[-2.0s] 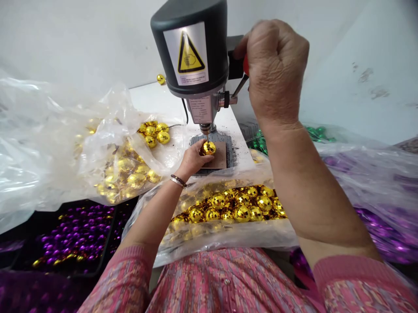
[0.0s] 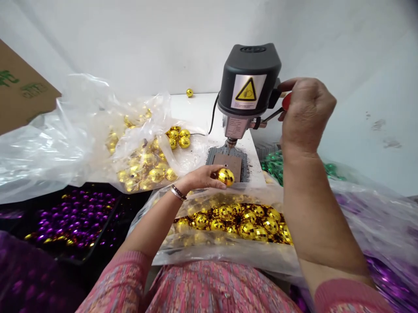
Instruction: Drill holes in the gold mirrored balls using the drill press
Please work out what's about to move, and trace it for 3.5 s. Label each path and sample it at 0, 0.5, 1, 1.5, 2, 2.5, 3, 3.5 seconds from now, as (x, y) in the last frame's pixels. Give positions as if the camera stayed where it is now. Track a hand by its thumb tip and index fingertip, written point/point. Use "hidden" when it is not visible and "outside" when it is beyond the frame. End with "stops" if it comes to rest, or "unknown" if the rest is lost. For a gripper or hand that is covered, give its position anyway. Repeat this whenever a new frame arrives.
drill press lever with red knob: (285, 104) (285, 111) (284, 113) (286, 100) (286, 100) (280, 123) (275, 145) (264, 146)
gold mirrored ball: (226, 177) (247, 232) hidden hidden hidden hidden hidden hidden
gold mirrored ball: (185, 142) (186, 139) (194, 140) (219, 160) (226, 160) stops
left hand: (227, 188)/(231, 174) (185, 145)/(185, 137) (196, 140)/(197, 140) (221, 166)/(220, 154) (226, 167)/(227, 158) (230, 169)/(228, 153) stops
right hand: (304, 82)/(276, 89) (304, 89)/(273, 98) (303, 92)/(273, 103) (297, 69)/(283, 96) (298, 70)/(282, 98) (283, 109)/(273, 108) (272, 141)/(258, 132) (266, 153)/(254, 143)

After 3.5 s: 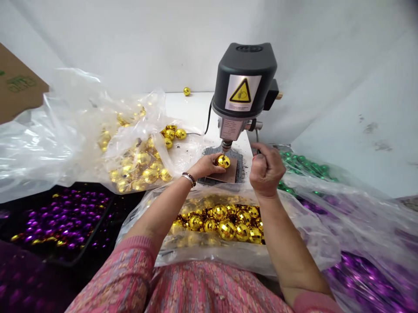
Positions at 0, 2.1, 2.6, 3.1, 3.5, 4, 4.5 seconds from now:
drill press lever with red knob: (259, 148) hidden hidden (277, 137) (273, 137) stops
clear plastic bag of gold balls: (125, 150) hidden (134, 132) (132, 129) (136, 125) (136, 126) (133, 133)

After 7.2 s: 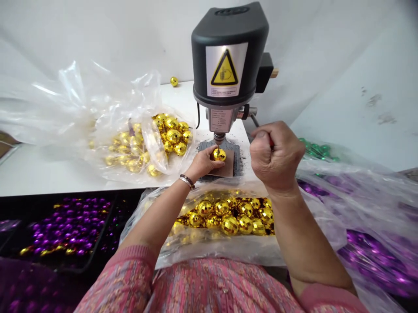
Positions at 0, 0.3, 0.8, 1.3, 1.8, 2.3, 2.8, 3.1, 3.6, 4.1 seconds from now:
drill press lever with red knob: (263, 133) (260, 138) (266, 117) (269, 108) (272, 99) (272, 99) (273, 98) (273, 99) (269, 132) (259, 139)
gold mirrored ball: hidden hidden hidden hidden (182, 141) (196, 151) (214, 153) (217, 156) stops
left hand: (224, 164)/(219, 146) (224, 164)/(221, 148) (223, 163)/(218, 150) (220, 174)/(223, 160) (185, 146)/(179, 148) (195, 150)/(198, 146) (218, 157)/(214, 150) (219, 164)/(214, 148) stops
right hand: (260, 135)/(251, 140) (258, 140)/(249, 141) (280, 103)/(258, 121) unknown

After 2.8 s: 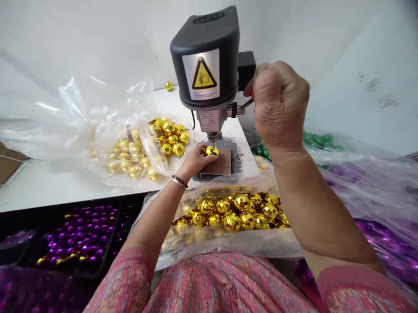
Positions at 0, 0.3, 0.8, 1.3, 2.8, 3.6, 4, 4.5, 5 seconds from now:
drill press lever with red knob: (255, 96) (255, 97) (255, 128) (248, 136) (252, 101) (253, 80) (254, 77) (251, 121) (250, 136)
gold mirrored ball: hidden hidden hidden hidden (178, 146) (210, 154) (215, 154) stops
left hand: (216, 156)/(211, 150) (217, 163)/(211, 148) (219, 163)/(213, 147) (219, 163)/(214, 147) (183, 149)/(175, 140) (213, 158)/(211, 152) (218, 162)/(214, 147) (220, 163)/(216, 147) (219, 163)/(218, 151)
right hand: (256, 64)/(253, 97) (254, 66)/(256, 97) (249, 121)/(244, 132) (246, 138)/(239, 140) (263, 67)/(258, 104) (257, 42)/(259, 76) (260, 31)/(254, 71) (249, 117)/(244, 130) (245, 134)/(239, 139)

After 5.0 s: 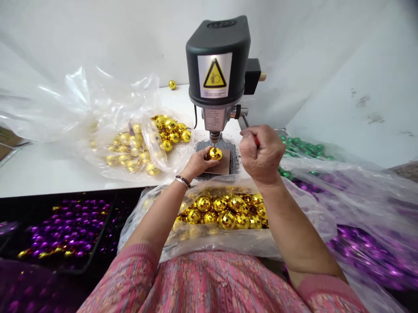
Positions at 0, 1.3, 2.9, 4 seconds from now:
drill press lever with red knob: (252, 136) (256, 106) (259, 74) (261, 89)
gold mirrored ball: (216, 154) (238, 184) hidden hidden
gold mirrored ball: hidden hidden (207, 153) (215, 155)
left hand: (218, 162)/(218, 150) (233, 192)/(236, 168) (213, 157)/(209, 149) (221, 159)/(217, 155)
right hand: (248, 134)/(241, 139) (265, 79)/(261, 106) (275, 31)/(257, 67) (265, 61)/(264, 87)

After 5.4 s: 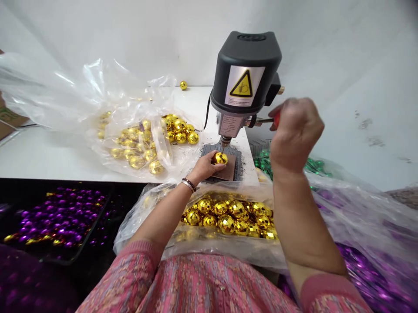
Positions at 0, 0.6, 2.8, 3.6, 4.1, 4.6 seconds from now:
drill press lever with red knob: (275, 119) (280, 109) (283, 85) (272, 144) (267, 150) (275, 123)
left hand: (225, 167)/(222, 156) (234, 181)/(238, 173) (224, 167)/(222, 153) (225, 167)/(224, 152) (225, 167)/(225, 157) (223, 169)/(222, 153)
right hand: (290, 106)/(271, 125) (298, 87)/(278, 111) (303, 50)/(287, 78) (268, 139)/(260, 146) (263, 148)/(255, 148) (292, 109)/(274, 131)

